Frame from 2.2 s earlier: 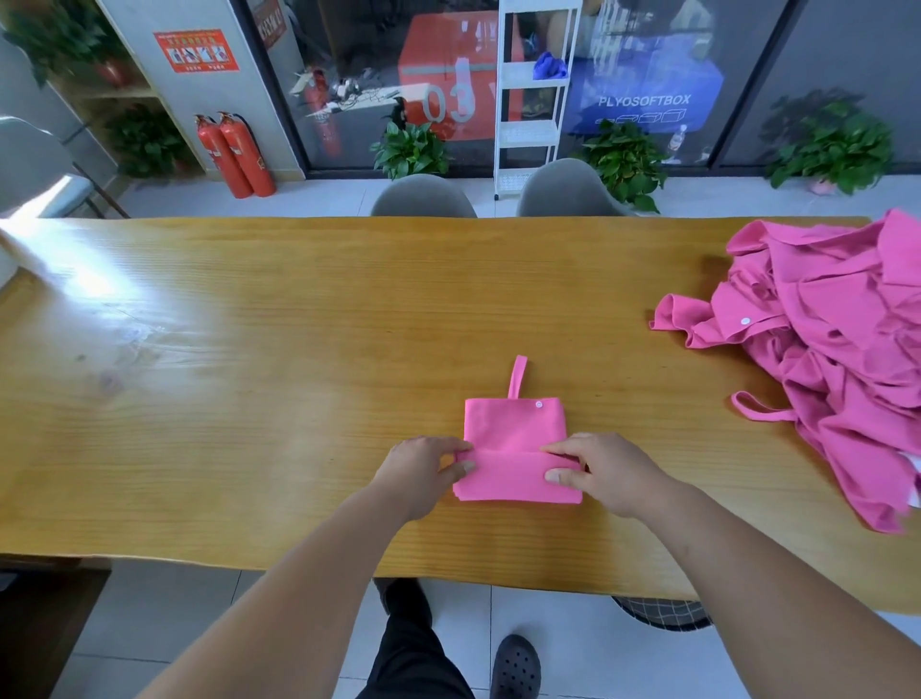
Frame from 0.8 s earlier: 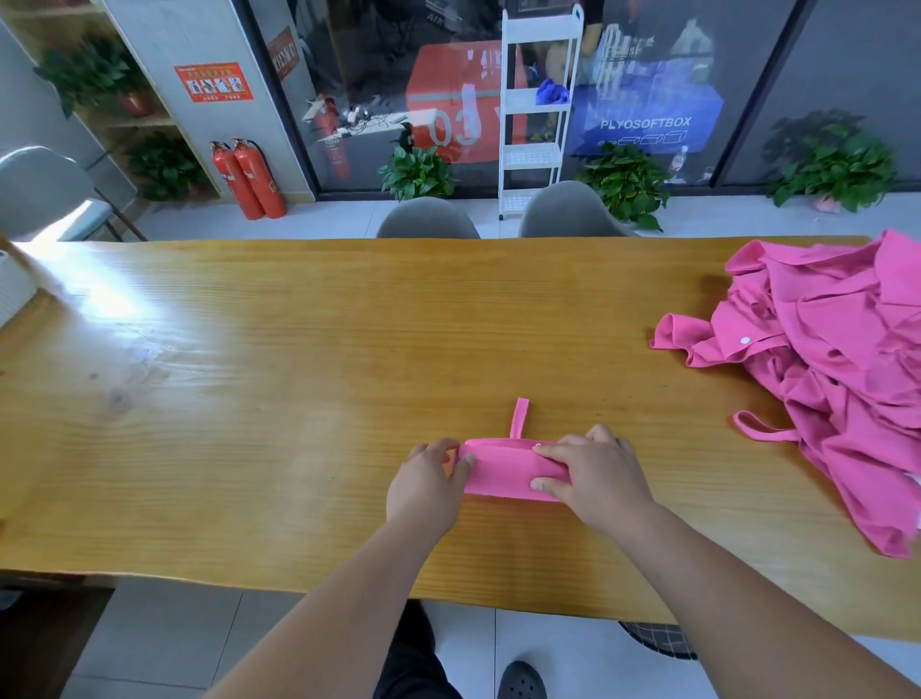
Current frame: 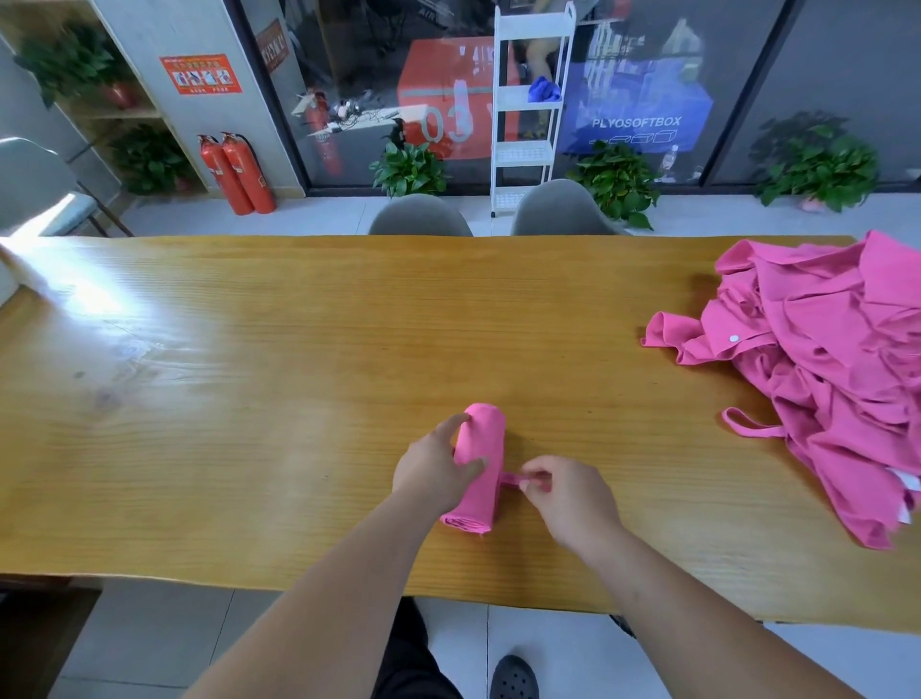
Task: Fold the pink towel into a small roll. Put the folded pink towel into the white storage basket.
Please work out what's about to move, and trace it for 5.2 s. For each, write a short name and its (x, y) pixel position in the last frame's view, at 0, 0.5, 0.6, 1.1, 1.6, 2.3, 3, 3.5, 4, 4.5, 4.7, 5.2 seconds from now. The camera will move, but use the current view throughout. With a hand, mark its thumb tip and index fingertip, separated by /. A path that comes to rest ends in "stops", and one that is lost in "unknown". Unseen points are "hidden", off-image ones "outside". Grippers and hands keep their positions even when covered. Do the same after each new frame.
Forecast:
pink towel with strap: (479, 468) (481, 468) (480, 468) (479, 429) (412, 389) (88, 452) outside outside outside outside outside outside
left hand: (479, 459)/(465, 411) (484, 459)/(458, 414) (484, 459)/(455, 421) (469, 410)/(455, 403) (433, 377)/(389, 333) (238, 473)/(217, 369) (105, 464)/(97, 436) (26, 522)/outside outside outside outside outside
right hand: (523, 478)/(522, 468) (526, 488)/(531, 490) (517, 487)/(531, 488) (522, 396)/(510, 393) (511, 344)/(479, 318) (307, 319)/(265, 318) (93, 434)/(32, 433) outside outside outside outside outside

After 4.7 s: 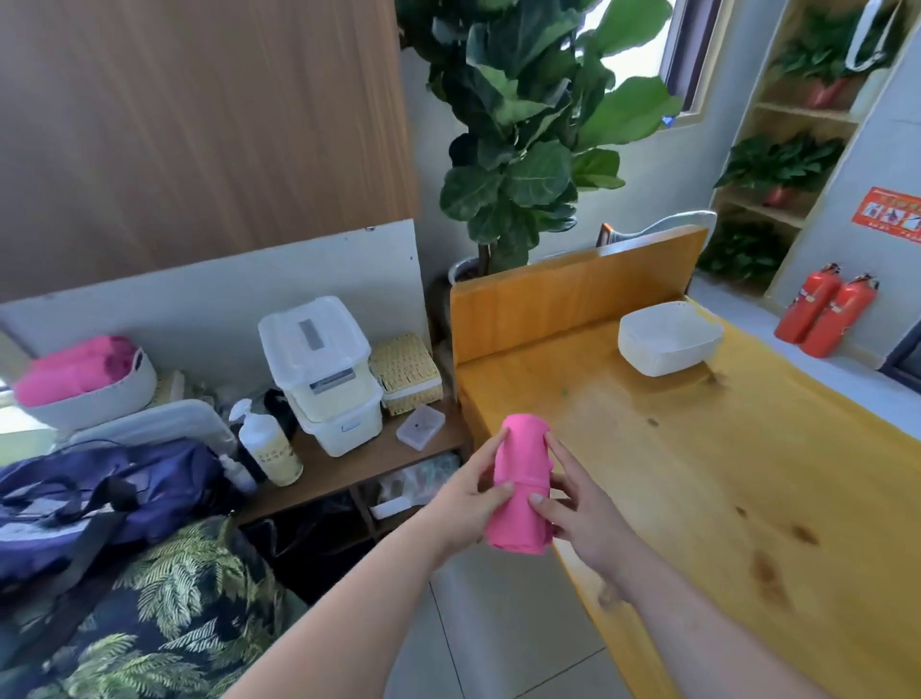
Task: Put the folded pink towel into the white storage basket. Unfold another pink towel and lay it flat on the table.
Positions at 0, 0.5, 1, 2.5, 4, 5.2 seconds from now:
pink towel with strap: (521, 483) (566, 399) (647, 346) (651, 338) (656, 324) (656, 324)
left hand: (515, 481)/(509, 426) (574, 380)/(569, 341) (648, 322)/(654, 296) (634, 311)/(652, 303) outside unknown
right hand: (528, 493)/(549, 432) (569, 400)/(599, 354) (635, 337)/(680, 314) (639, 327)/(683, 317) outside unknown

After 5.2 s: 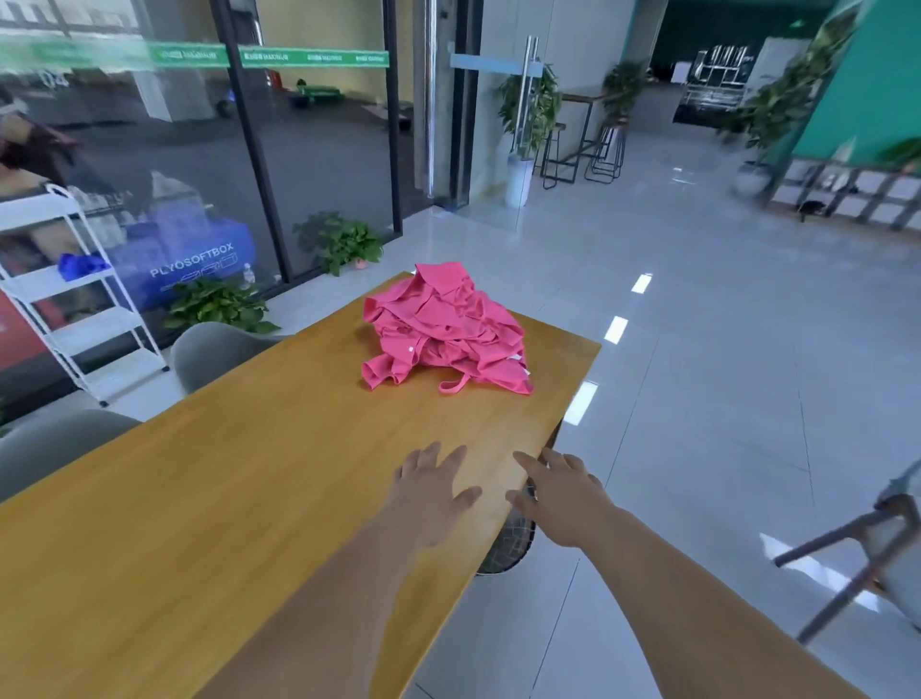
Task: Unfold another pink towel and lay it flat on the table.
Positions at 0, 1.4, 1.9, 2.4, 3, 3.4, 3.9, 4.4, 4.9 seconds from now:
pink towel with white label: (450, 323) (450, 323) (458, 323) (455, 331) (453, 296) (419, 295) (255, 454) (280, 574) (269, 578)
left hand: (477, 485)/(460, 440) (456, 318)/(432, 292) (466, 327)/(443, 289) (440, 329)/(438, 303) (433, 267)/(414, 249) (370, 251)/(340, 228) (154, 354)/(107, 335) (294, 549)/(213, 547) (317, 588)/(233, 547)
right hand: (509, 488)/(519, 447) (457, 286)/(442, 257) (486, 322)/(449, 287) (485, 317)/(452, 294) (460, 262)/(434, 237) (402, 250)/(370, 210) (219, 372)/(178, 320) (311, 527)/(271, 488) (314, 543)/(275, 494)

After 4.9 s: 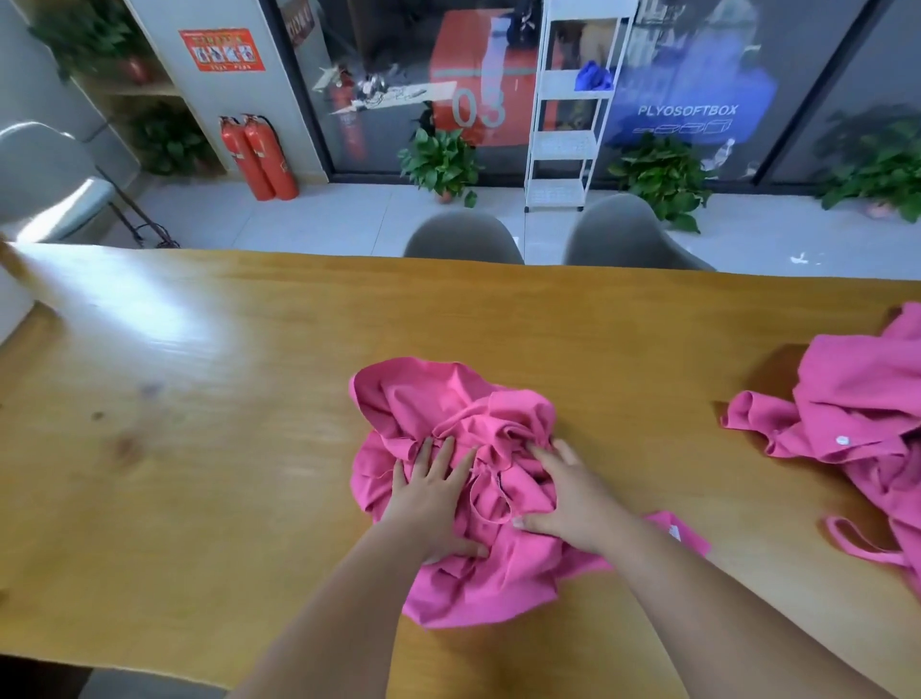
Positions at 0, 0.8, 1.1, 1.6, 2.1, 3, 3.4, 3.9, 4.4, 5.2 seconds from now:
pink towel with white label: (472, 487) (320, 455) (282, 454) (294, 449) (327, 425) (326, 429) (339, 426) (346, 436) (356, 443) (380, 481)
left hand: (485, 553)/(468, 444) (274, 440)/(309, 398) (246, 449)/(264, 385) (317, 469)/(303, 397) (358, 478)/(370, 426) (437, 428)/(444, 405) (446, 422)/(443, 388) (476, 465)/(503, 445) (437, 483)/(436, 465) (454, 643)/(450, 629)
right hand: (512, 526)/(529, 438) (322, 486)/(367, 465) (304, 469)/(329, 401) (412, 433)/(411, 429) (563, 418)/(560, 415) (553, 412)/(552, 413) (589, 381)/(594, 386) (540, 387)/(549, 378) (556, 426)/(558, 420) (506, 554)/(512, 518)

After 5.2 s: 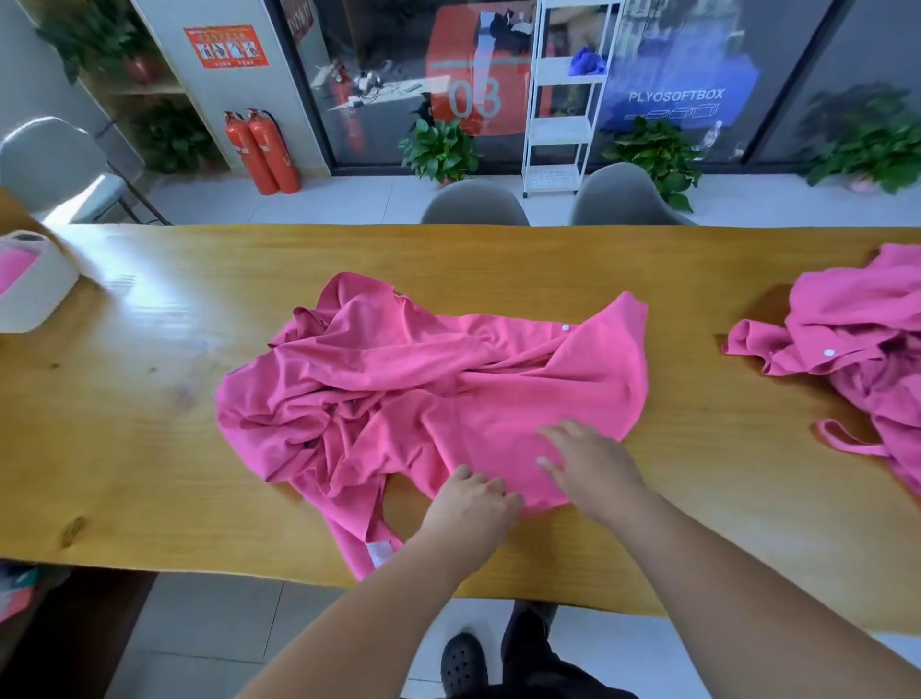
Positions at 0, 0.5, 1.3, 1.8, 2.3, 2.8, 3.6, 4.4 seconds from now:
pink towel with white label: (424, 404) (449, 428) (475, 418) (483, 384) (492, 328) (500, 324) (459, 342) (476, 366)
left hand: (498, 536)/(495, 525) (578, 580)/(571, 552) (507, 381)/(479, 351) (520, 350)/(493, 307) (519, 290)/(492, 244) (520, 264)/(492, 223) (506, 441)/(508, 394) (519, 515)/(535, 497)
right hand: (541, 457)/(543, 432) (587, 473)/(614, 467) (609, 406)/(636, 371) (591, 347)/(612, 314) (576, 276)/(600, 248) (573, 254)/(597, 229) (548, 419)/(568, 381) (652, 499)/(645, 492)

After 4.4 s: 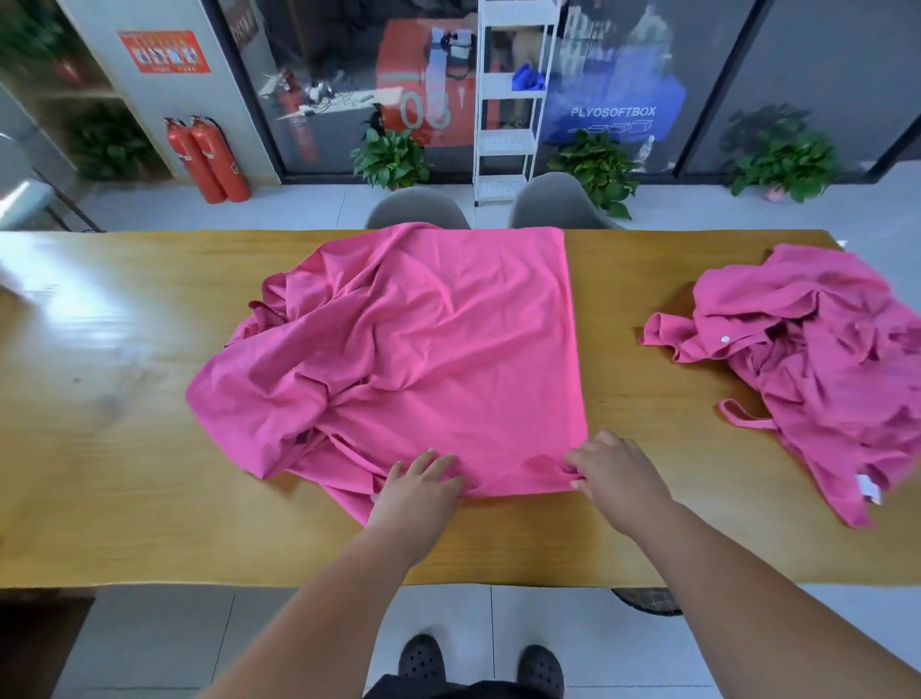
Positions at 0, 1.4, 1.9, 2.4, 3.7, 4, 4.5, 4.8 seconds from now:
pink towel with white label: (410, 360) (503, 383) (459, 361) (445, 357) (418, 393) (433, 405) (405, 438) (357, 431)
left hand: (454, 500)/(469, 483) (387, 551)/(372, 503) (347, 463)/(337, 408) (321, 459)/(323, 367) (252, 542)/(256, 529) (222, 589)/(221, 562) (177, 622)/(183, 593) (128, 579)/(128, 531)
right hand: (573, 476)/(568, 470) (458, 531)/(439, 489) (441, 454)/(431, 447) (495, 423)/(484, 417) (312, 562)/(303, 552) (366, 592)/(376, 540) (323, 602)/(351, 591) (219, 574)/(234, 539)

